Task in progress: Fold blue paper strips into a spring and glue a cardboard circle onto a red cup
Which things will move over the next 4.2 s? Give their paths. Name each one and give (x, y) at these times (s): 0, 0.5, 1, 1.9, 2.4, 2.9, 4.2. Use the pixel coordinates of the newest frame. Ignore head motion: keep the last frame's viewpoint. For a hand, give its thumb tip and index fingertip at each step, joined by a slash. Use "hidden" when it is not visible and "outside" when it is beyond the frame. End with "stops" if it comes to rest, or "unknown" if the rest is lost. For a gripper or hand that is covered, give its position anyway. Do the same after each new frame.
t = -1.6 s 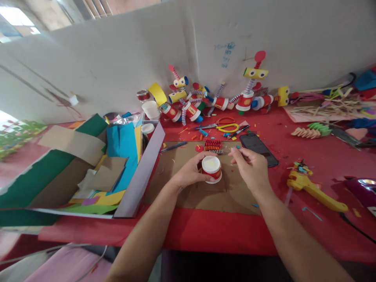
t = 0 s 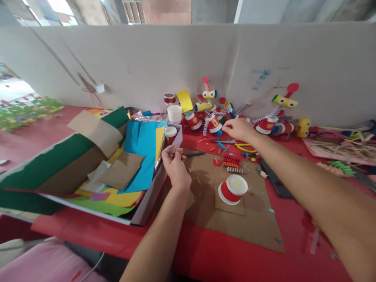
red and white paper cup: (233, 190) (233, 190) (233, 190) (238, 190) (239, 191) (237, 191) (241, 191)
black pen: (258, 153) (258, 153) (258, 152) (280, 188) (273, 198) (258, 226) (249, 219)
left hand: (180, 152)/(174, 147) (191, 152)/(187, 148) (212, 159)/(216, 156) (240, 196)/(255, 193) (244, 197)/(255, 195) (243, 196)/(253, 194) (240, 195)/(253, 199)
right hand: (223, 130)/(221, 132) (268, 142)/(265, 143) (264, 151)/(259, 149) (285, 185)/(278, 184) (270, 194)/(268, 193) (251, 222)/(251, 222) (246, 216)/(244, 213)

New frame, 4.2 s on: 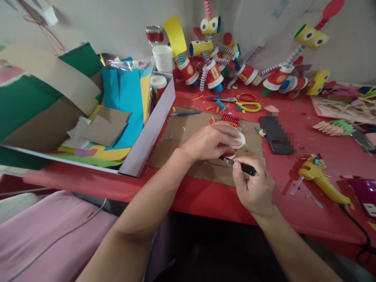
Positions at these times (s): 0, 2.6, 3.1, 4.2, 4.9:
red and white paper cup: (233, 146) hidden (230, 143) (180, 108) (184, 111)
black pen: (239, 165) (249, 116) (268, 157) (248, 135) (255, 137)
right hand: (236, 165)/(235, 161) (245, 111)/(245, 115) (271, 159)/(267, 154) (243, 152)/(246, 140) (245, 157)/(244, 149)

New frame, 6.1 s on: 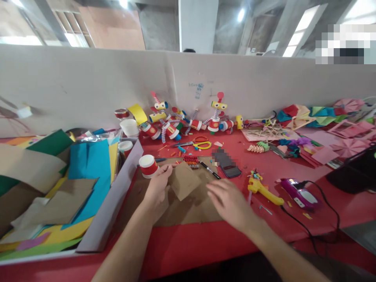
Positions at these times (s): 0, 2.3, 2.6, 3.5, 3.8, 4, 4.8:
small brown cardboard piece: (184, 180) (163, 156) (164, 157) (169, 160) stops
red and yellow scissors: (196, 143) (199, 180) stops
left hand: (174, 167)/(177, 167) (168, 157)/(167, 154) (173, 158)/(170, 153) (181, 162)/(179, 158) (182, 163)/(180, 157) (182, 162)/(179, 156) (180, 164)/(178, 159)
right hand: (211, 191)/(204, 186) (211, 180)/(206, 171) (191, 183)/(185, 183) unknown

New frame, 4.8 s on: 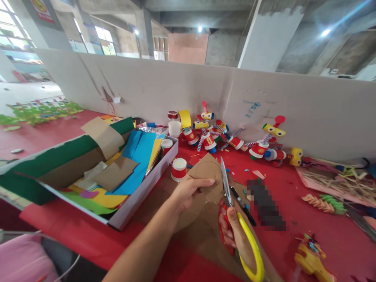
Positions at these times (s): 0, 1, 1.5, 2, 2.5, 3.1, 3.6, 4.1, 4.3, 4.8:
small brown cardboard piece: (207, 174) (203, 171) (208, 173) (208, 173) (207, 173) (202, 173) (214, 165) (211, 173) stops
red and yellow scissors: (233, 209) (231, 211) (232, 211) (234, 210) (234, 210) (235, 212) (241, 207) (236, 206) stops
left hand: (215, 181)/(212, 174) (211, 175)/(210, 170) (217, 181)/(215, 176) (218, 183)/(216, 176) (214, 183)/(213, 176) (209, 184)/(209, 175) (208, 172)/(208, 164) (220, 181)/(217, 180) stops

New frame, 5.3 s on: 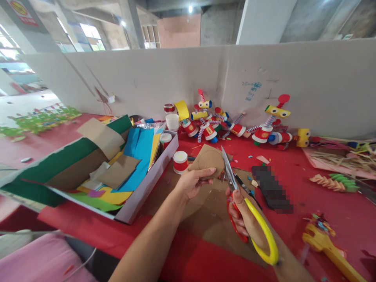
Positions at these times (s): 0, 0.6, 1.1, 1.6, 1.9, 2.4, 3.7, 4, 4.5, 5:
left hand: (216, 170)/(214, 166) (213, 164)/(209, 162) (222, 171)/(217, 169) (223, 173)/(219, 171) (222, 173)/(218, 171) (216, 173)/(213, 169) (222, 171)/(220, 173) (222, 172)/(220, 173) (217, 172)/(215, 170) (212, 173)/(209, 171)
right hand: (234, 191)/(229, 200) (231, 191)/(227, 198) (238, 195)/(232, 208) unknown

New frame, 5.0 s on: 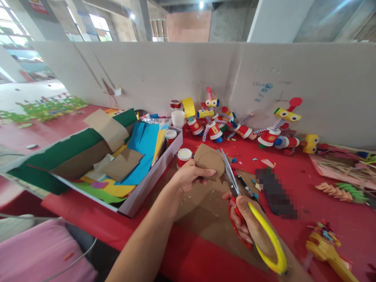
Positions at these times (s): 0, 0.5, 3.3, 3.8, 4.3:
small brown cardboard piece: (209, 161) (211, 159) (216, 165) (213, 166) (214, 169)
left hand: (218, 172)/(215, 170) (225, 166)/(220, 171) (228, 172)/(223, 169) (224, 173)/(220, 169) (225, 177)/(222, 172)
right hand: (237, 196)/(227, 199) (238, 195)/(234, 211) unknown

